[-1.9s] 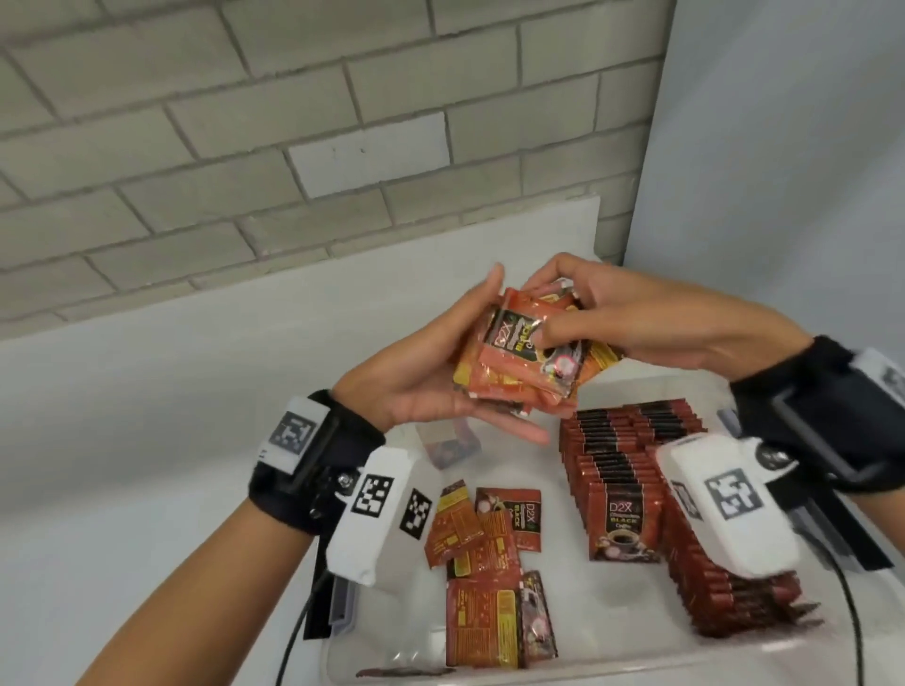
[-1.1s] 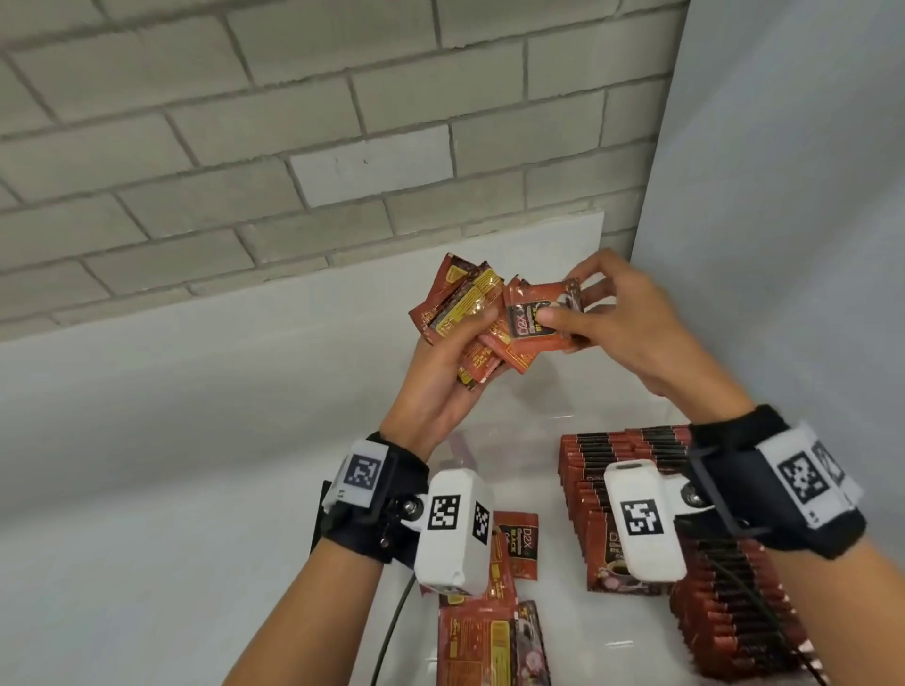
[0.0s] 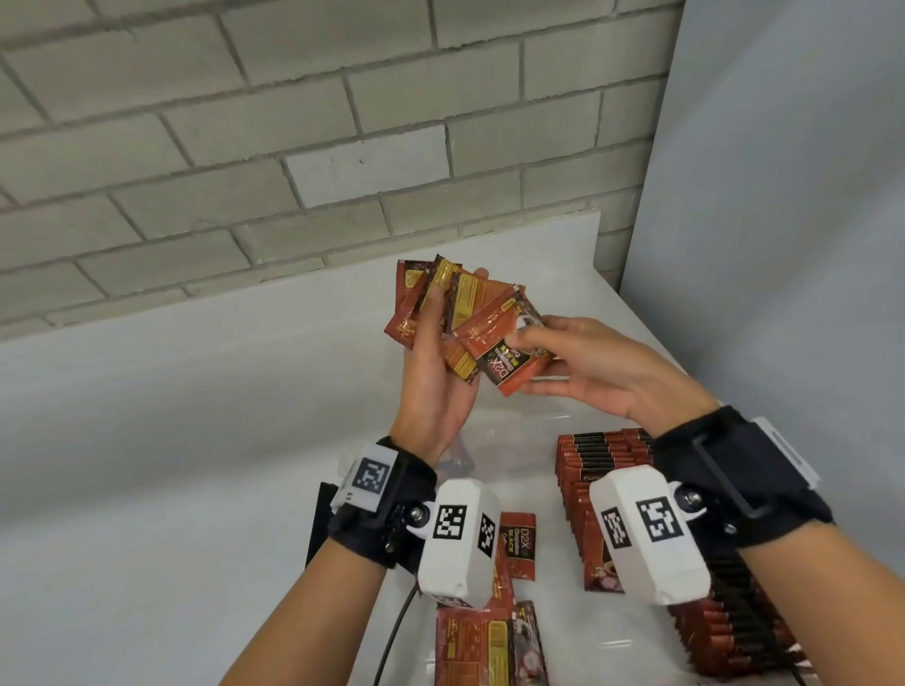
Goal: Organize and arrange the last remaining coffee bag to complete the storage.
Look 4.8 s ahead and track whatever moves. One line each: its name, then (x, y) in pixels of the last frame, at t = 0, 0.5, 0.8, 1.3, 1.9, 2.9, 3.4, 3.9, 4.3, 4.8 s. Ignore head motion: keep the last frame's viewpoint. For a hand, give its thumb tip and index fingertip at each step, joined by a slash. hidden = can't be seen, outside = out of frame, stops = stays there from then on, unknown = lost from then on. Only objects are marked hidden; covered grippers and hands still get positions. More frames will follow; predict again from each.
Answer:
stack of red coffee sachets: (460, 318) (485, 312) (499, 304) (498, 315) (497, 314) (529, 331) (521, 321) (508, 337) (508, 316) (502, 341)
left hand: (444, 291)/(469, 277) (471, 299)/(487, 280) (504, 331)/(502, 297) (495, 314)/(495, 296) (476, 310)/(486, 291) (502, 304)/(505, 320) (518, 333)/(499, 320) (506, 277)/(508, 276) (543, 347)/(564, 307) (526, 374)/(551, 340)
right hand: (502, 340)/(497, 334) (534, 301)/(535, 287) (558, 288)/(561, 279) (537, 315)/(529, 299) (535, 318)/(532, 296) (558, 320)/(553, 283) (553, 311)/(546, 293) (521, 328)/(497, 306) (518, 311)/(502, 303) (516, 364)/(466, 305)

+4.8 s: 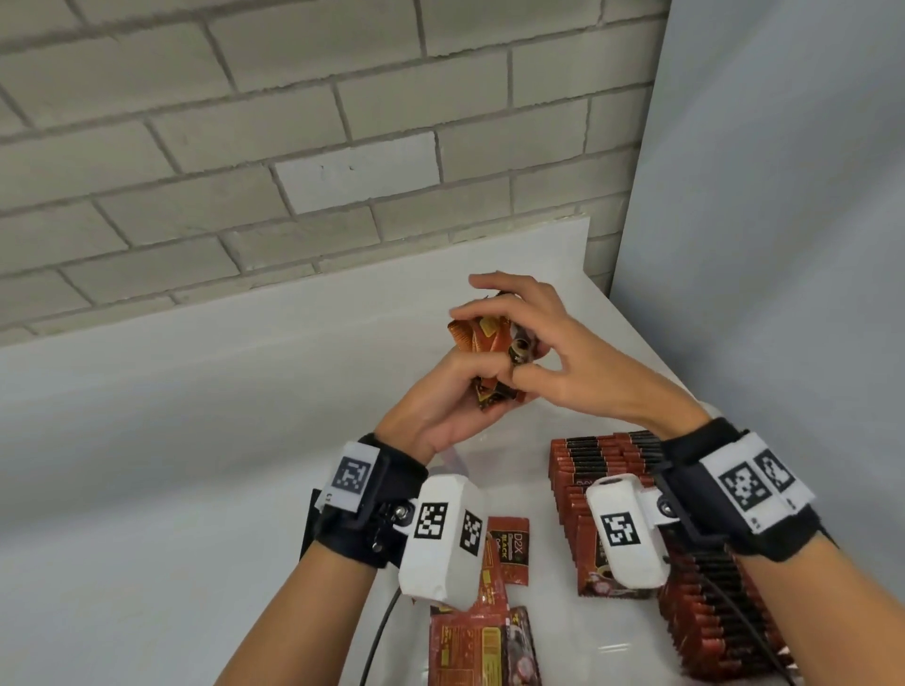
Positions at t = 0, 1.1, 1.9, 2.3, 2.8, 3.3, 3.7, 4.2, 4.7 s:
stack of red coffee sachets: (492, 348) (505, 378) (509, 373) (498, 343) (493, 351) (476, 338) (478, 336) (489, 343) (496, 346)
red coffee sachet: hidden hidden hidden (509, 332) (548, 326) (515, 333) (556, 388) (610, 610) (608, 558)
left hand: (517, 381)/(541, 347) (491, 295)/(546, 334) (524, 327)/(550, 341) (473, 299)/(505, 288) (489, 307)/(514, 304) (508, 330)/(503, 290) (487, 309)/(490, 292) (498, 314)/(502, 299) (505, 316)/(511, 306)
right hand: (507, 372)/(456, 313) (485, 429)/(467, 332) (488, 416)/(471, 321) (516, 318)/(532, 300) (551, 294)/(535, 290) (547, 331)/(540, 332) (588, 381)/(588, 377) (624, 585)/(631, 584) (626, 527)/(647, 539)

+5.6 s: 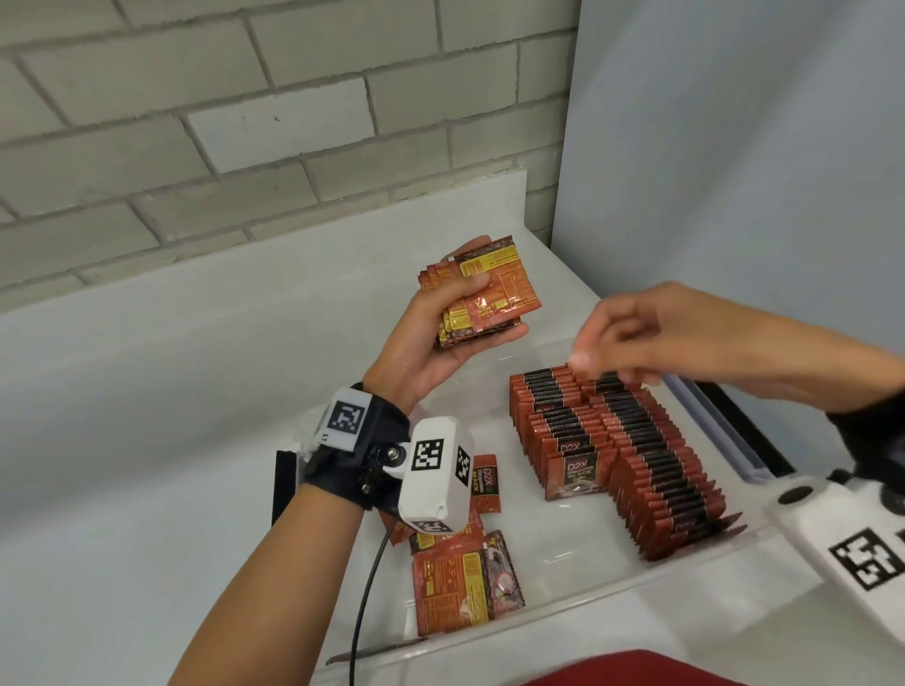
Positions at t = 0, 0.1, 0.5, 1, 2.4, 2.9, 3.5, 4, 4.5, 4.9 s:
stack of red coffee sachets: (481, 291) (491, 293) (502, 301) (489, 303) (476, 300) (485, 302) (493, 303) (489, 307) (497, 320) (467, 292)
red coffee sachet: hidden hidden (538, 282) (545, 277) (583, 491) (583, 486) stops
red coffee sachet: hidden hidden hidden hidden hidden hidden hidden (521, 298) (542, 299) (531, 287)
left hand: (489, 280)/(495, 246) (498, 286)/(503, 248) (514, 280)/(526, 258) (519, 292)/(516, 251) (492, 278)/(495, 253) (494, 283)/(505, 255) (504, 293)/(510, 257) (518, 293)/(521, 257) (494, 263)/(533, 275) (502, 276)/(501, 245)
right hand: (569, 363)/(567, 358) (568, 325)/(562, 320) (574, 292)/(566, 288) (576, 298)/(576, 286) (592, 461)/(601, 463) unknown

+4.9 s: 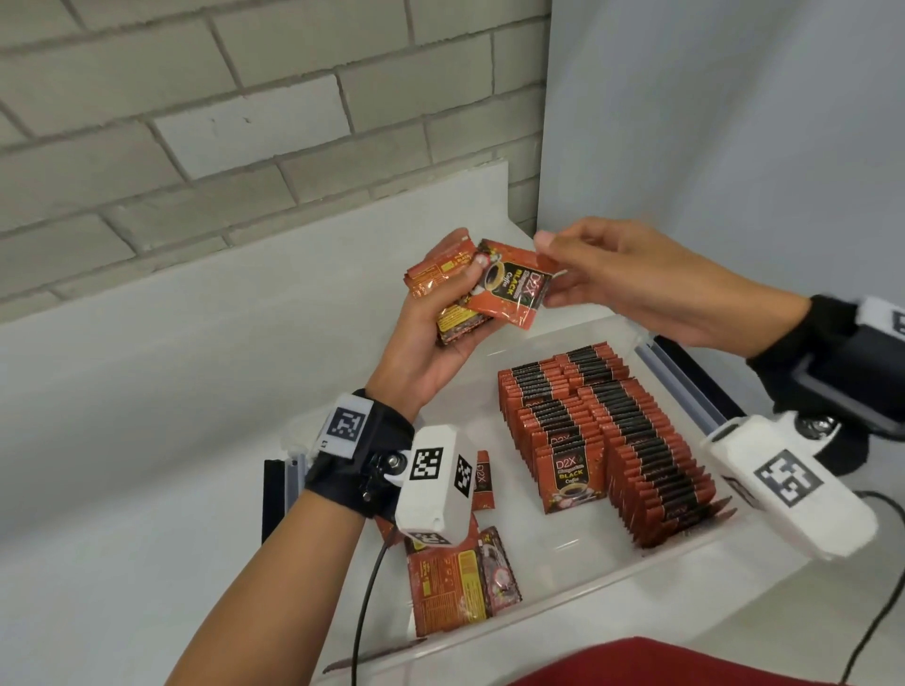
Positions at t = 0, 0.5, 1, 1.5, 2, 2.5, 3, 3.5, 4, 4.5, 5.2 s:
stack of red coffee sachets: (450, 290) (442, 282) (446, 285) (449, 287) (456, 289) (471, 295) (484, 303) (466, 308) (455, 298) (443, 294) (453, 297)
red coffee sachet: (512, 283) (508, 404) (573, 511) (568, 475) (569, 474) (577, 473) (577, 473) (577, 473) (577, 473) (577, 473) hidden
red coffee sachet: hidden hidden hidden hidden hidden hidden (500, 289) (526, 291) (516, 256) (545, 443) (575, 481)
left hand: (483, 272)/(481, 241) (444, 246)/(459, 242) (450, 251)/(467, 254) (453, 253)/(469, 253) (466, 271)/(480, 265) (487, 279)/(487, 240) (446, 243)/(515, 253) (494, 286)/(501, 255) (490, 284)/(480, 241) (469, 279)/(460, 245) (483, 284)/(476, 249)
right hand: (534, 246)/(530, 257) (523, 409)/(518, 397) (572, 483)/(582, 476) (570, 438)/(558, 436) (569, 479)/(556, 434) (524, 414)/(564, 386) (518, 296)/(519, 283) (536, 281)/(529, 266) (524, 273)/(518, 261) (566, 445)/(569, 440) (576, 442)/(594, 444)

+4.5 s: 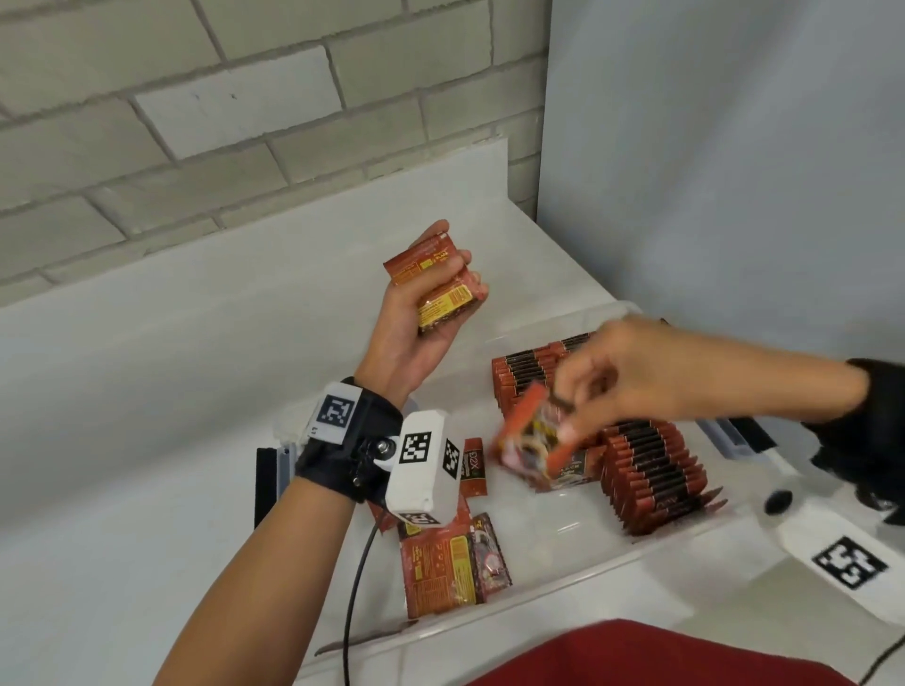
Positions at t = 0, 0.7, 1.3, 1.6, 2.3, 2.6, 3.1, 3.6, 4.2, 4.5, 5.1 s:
stack of red coffee sachets: (436, 281) (446, 284) (454, 284) (456, 284) (457, 293) (460, 302) (459, 301) (444, 283) stops
red coffee sachet: (534, 436) (565, 472) (567, 482) (566, 477) (570, 482) (570, 482) (570, 482) (570, 482) (570, 482) hidden hidden
red coffee sachet: hidden hidden hidden hidden (490, 293) (489, 263) (515, 295) (512, 281) (532, 311) (573, 522) (565, 473)
left hand: (461, 265)/(452, 230) (476, 271)/(469, 234) (455, 258)/(469, 245) (459, 267)/(471, 247) (486, 265)/(491, 240) (415, 230)/(510, 253) (502, 277)/(513, 253) (491, 270)/(485, 236) (479, 266)/(476, 232) (472, 261)/(472, 240) (469, 260)/(473, 244)
right hand: (556, 438)/(559, 433) (569, 432)/(586, 435) (571, 458)/(588, 438) (563, 462)/(576, 441) (507, 294)/(509, 276) (516, 265)/(522, 255) (529, 257)/(510, 249) (510, 308)/(503, 292) (544, 315)/(545, 313) (578, 524)/(599, 520) (602, 509)/(587, 467)

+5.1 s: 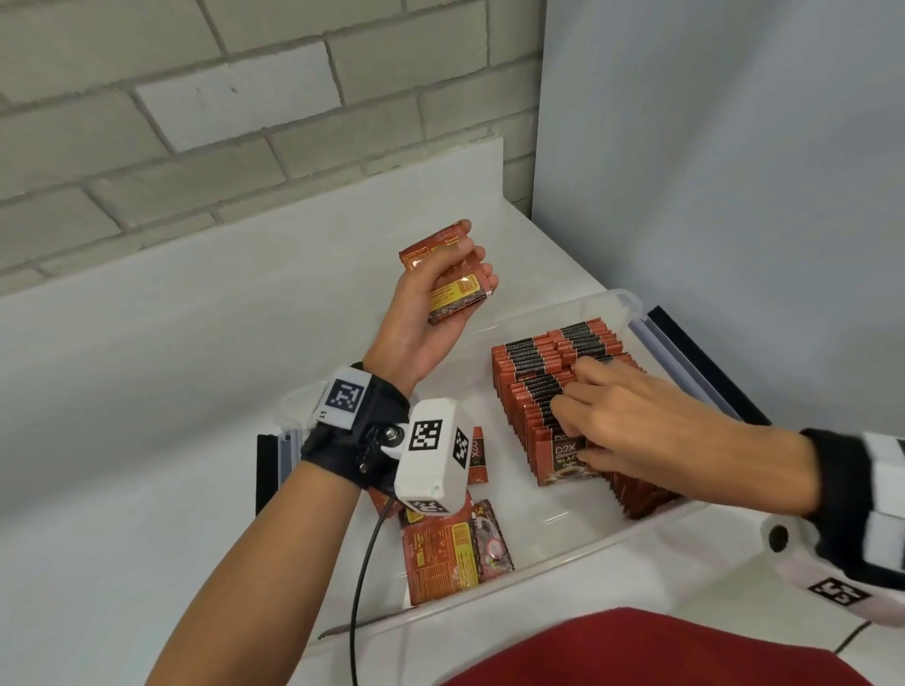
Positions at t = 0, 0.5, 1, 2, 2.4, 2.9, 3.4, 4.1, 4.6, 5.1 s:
stack of red coffee sachets: (447, 272) (448, 273) (472, 273) (478, 305) (457, 278) (456, 276) (459, 277) (469, 264) (498, 256) (550, 294)
red coffee sachet: hidden hidden hidden (527, 294) (510, 262) (532, 416) (569, 462) (572, 470) (581, 479) (581, 479)
left hand: (470, 247)/(474, 232) (458, 260)/(470, 237) (491, 263)/(495, 245) (511, 273)/(530, 263) (490, 250)/(502, 233) (466, 232)/(481, 226) (481, 262)/(486, 241) (480, 263)/(485, 244) (498, 266)/(506, 241) (517, 303)/(560, 262)
right hand: (603, 492)/(588, 449) (604, 500)/(594, 481) (563, 385)/(565, 375) (548, 265)/(527, 261) (520, 295)/(525, 295) (563, 406)/(555, 399) (570, 448)/(577, 442) (616, 507)/(586, 475) (567, 425)/(556, 433) (567, 287)/(547, 298)

